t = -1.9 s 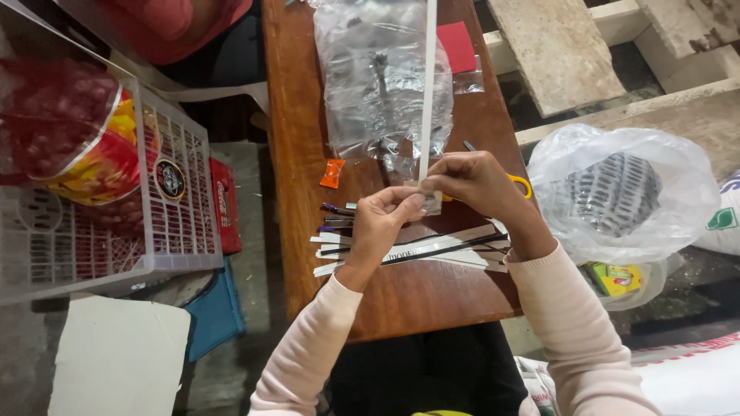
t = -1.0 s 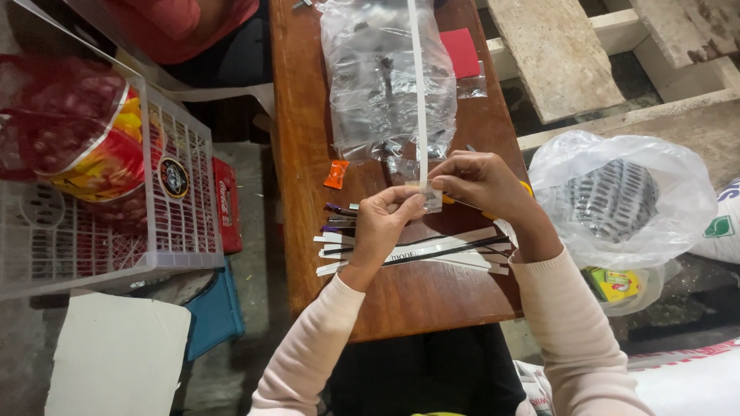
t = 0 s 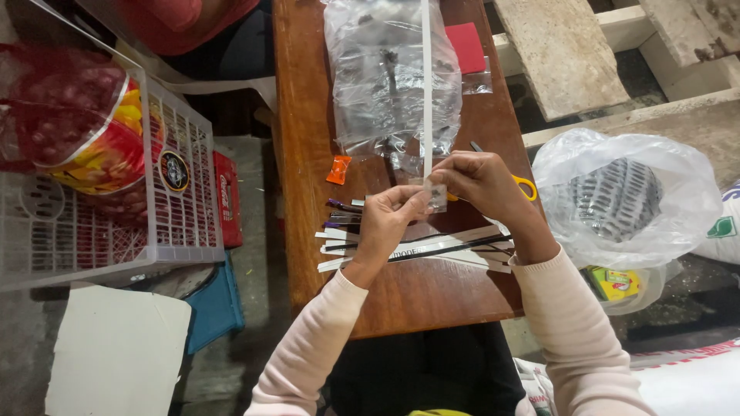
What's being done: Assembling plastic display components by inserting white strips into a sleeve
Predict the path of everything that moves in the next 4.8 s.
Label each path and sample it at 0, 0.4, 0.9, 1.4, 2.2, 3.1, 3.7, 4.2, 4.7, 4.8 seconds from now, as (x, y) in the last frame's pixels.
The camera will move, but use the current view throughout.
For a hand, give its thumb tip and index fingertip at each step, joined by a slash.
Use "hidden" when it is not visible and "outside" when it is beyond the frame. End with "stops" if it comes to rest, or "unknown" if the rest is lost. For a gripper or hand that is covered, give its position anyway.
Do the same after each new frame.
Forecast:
long white strip: (428, 92) (417, 95) (426, 86) (426, 92) (411, 90) (422, 74) (433, 80) (451, 90) (489, 89) (496, 89)
yellow stapler: (469, 201) (469, 201) (469, 201) (469, 201) (469, 201) (472, 190) (481, 170) (469, 190) (465, 199) (465, 199)
left hand: (429, 193)/(429, 185) (426, 190)/(424, 185) (427, 192)/(427, 187) (425, 192)/(425, 186) (416, 186)/(416, 179) (423, 189)/(421, 183) (430, 192)/(429, 182) (440, 201)/(438, 194) stops
right hand: (430, 175)/(431, 180) (446, 161)/(438, 175) (432, 179)/(429, 179) (431, 175)/(428, 177) (454, 170)/(448, 177) (459, 215)/(470, 178) (469, 190)/(468, 160) (455, 212)/(453, 178) (443, 220)/(452, 197) (442, 221)/(452, 200)

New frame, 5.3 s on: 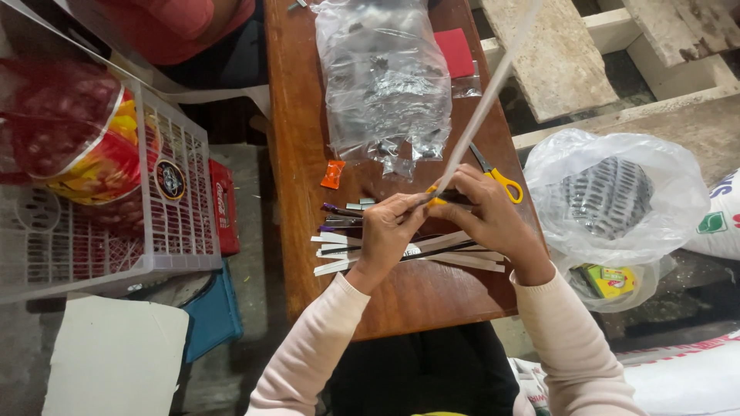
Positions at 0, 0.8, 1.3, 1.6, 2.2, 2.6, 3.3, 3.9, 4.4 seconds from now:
long white strip: (489, 95) (298, 75) (316, 41) (364, 61) (384, 72) (392, 82) (389, 88) (399, 54) (410, 65)
yellow stapler: (451, 199) (434, 210) (452, 215) stops
small clear plastic packet: (423, 202) (346, 151) (367, 163) (388, 176) hidden hidden (401, 183) hidden hidden
small clear plastic packet: (398, 165) (398, 165) (395, 163) (403, 174) (405, 184) (408, 191) (431, 163) (418, 189) (417, 191)
left hand: (427, 206)/(430, 199) (343, 158)/(342, 150) (364, 165)/(367, 160) (386, 174)/(383, 168) (399, 184)/(397, 180) (395, 184)/(399, 179) (394, 185)/(397, 180) (410, 191)/(410, 185) (413, 191)/(413, 189)
right hand: (427, 210)/(443, 199) (417, 207)/(429, 190) (404, 173)/(411, 163) (410, 176)/(415, 174) (414, 180)/(417, 184) (420, 177)/(407, 182) (441, 169)/(439, 164) (428, 173)/(420, 165) (424, 182)/(420, 178)

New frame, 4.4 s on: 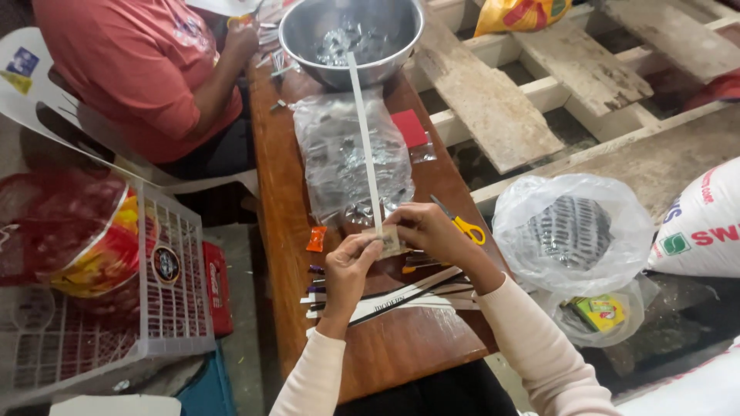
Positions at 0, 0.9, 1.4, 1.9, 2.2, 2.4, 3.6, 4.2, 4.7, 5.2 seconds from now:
long white strip: (365, 143) (371, 154) (378, 158) (387, 163) (381, 166) (379, 167) (371, 166) (369, 165) (372, 165) (383, 160)
small clear plastic packet: (385, 240) (403, 224) (394, 241) (393, 244) (391, 248) stops
left hand: (383, 241)/(383, 240) (387, 246)/(386, 241) (398, 250)/(396, 251) (372, 243)/(391, 239) (389, 246)/(388, 239) (388, 248)/(386, 242) (383, 245)/(383, 242) (384, 243)/(384, 240) (383, 245)/(382, 242) (389, 247)/(387, 241)
right hand: (391, 233)/(388, 230) (406, 214)/(405, 212) (392, 232)/(394, 231) (393, 234)/(398, 235) (388, 238)/(393, 238) (388, 240)/(391, 239) (395, 236)/(394, 236) (398, 236)/(396, 234) (399, 237)/(397, 237) (389, 233)/(390, 233)

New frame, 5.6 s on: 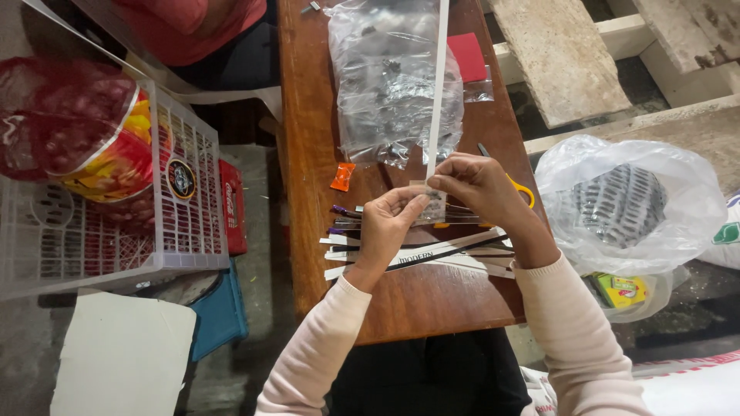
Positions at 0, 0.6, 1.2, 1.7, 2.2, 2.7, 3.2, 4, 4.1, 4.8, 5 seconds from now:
long white strip: (438, 92) (417, 98) (411, 96) (433, 95) (453, 101) (463, 102) (434, 97) (442, 100) (440, 101) (456, 98) (470, 97)
yellow stapler: (465, 217) (465, 217) (456, 203) (463, 178) (474, 166) (470, 170) (475, 167) (472, 170) (472, 169) (462, 197) (456, 202)
small clear plastic packet: (429, 205) (424, 202) (422, 201) (430, 206) (441, 212) (442, 215) (437, 209) stops
left hand: (429, 196)/(430, 189) (419, 193)/(417, 189) (415, 191)/(414, 186) (427, 200)/(428, 195) (441, 206)/(441, 199) (439, 212)/(438, 203) (432, 203)/(432, 197) (433, 202)/(433, 196) (434, 202)/(434, 196) (436, 205)/(436, 198) (433, 209)/(434, 202)
right hand: (431, 183)/(432, 187) (453, 164)/(445, 176) (453, 223)/(462, 199) (454, 201)/(449, 176) (451, 194)/(452, 155) (450, 192)/(453, 159) (456, 197)/(455, 157) (455, 194)/(453, 159) (455, 195)/(454, 158) (441, 221)/(439, 186) (431, 229)/(445, 201)

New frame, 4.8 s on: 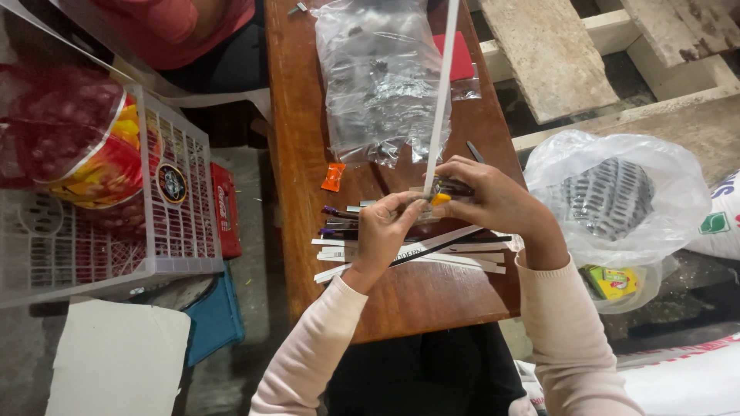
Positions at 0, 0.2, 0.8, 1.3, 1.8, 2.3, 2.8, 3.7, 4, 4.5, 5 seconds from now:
long white strip: (443, 95) (457, 93) (460, 153) (447, 135) (270, 75) (315, 78) (359, 90) (391, 88) (408, 93) (437, 103) (441, 106)
yellow stapler: (451, 192) (445, 197) (433, 195) (437, 189) (454, 215) stops
small clear plastic packet: hidden hidden hidden hidden (339, 160) (366, 166) (387, 178) hidden hidden hidden hidden
small clear plastic packet: (425, 208) (422, 205) (411, 199) (413, 205) (349, 171) (373, 178) (393, 189) hidden hidden hidden hidden
small clear plastic packet: (425, 150) (425, 150) (425, 150) (425, 150) (425, 150) (425, 150) (423, 166) (415, 186) (414, 195) (425, 203) (429, 195)
left hand: (426, 201)/(426, 194) (423, 205)/(424, 198) (415, 199)/(418, 191) (414, 197)/(415, 190) (334, 159)/(336, 154) (358, 167)/(358, 161) (381, 177)/(382, 171) (405, 187)/(408, 180) (420, 195)/(420, 188) (430, 206)/(431, 198) (432, 209)/(434, 200)
right hand: (431, 216)/(429, 182) (421, 225)/(434, 196) (413, 215)/(422, 188) (425, 213)/(429, 181) (442, 162)/(442, 151) (458, 157)/(449, 149) (436, 189)/(451, 154) (434, 180)/(430, 173) (425, 182)/(421, 177) (431, 184)/(436, 175) (426, 187)/(434, 175)

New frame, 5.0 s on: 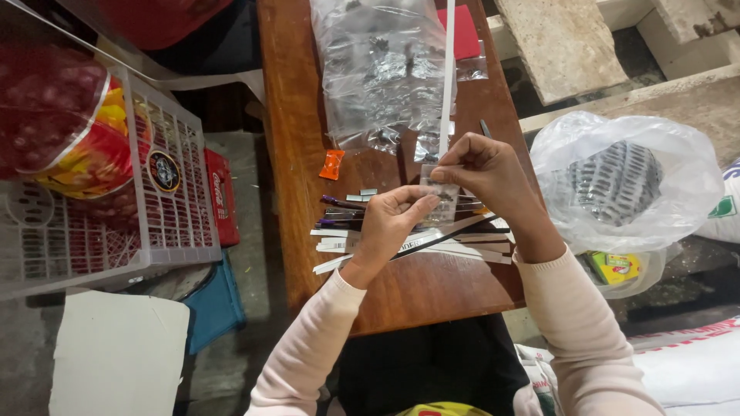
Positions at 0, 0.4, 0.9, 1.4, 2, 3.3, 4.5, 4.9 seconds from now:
long white strip: (447, 88) (448, 87) (438, 88) (436, 87) (427, 84) (437, 84) (442, 83) (444, 80)
small clear plastic packet: (438, 192) (442, 192) (428, 202) (431, 202) (425, 206) (427, 208) stops
right hand: (430, 176)/(439, 163) (427, 177)/(437, 161) (426, 184)/(434, 171) (447, 169)/(451, 167) (436, 180)/(443, 182) (432, 176)/(433, 179) stops

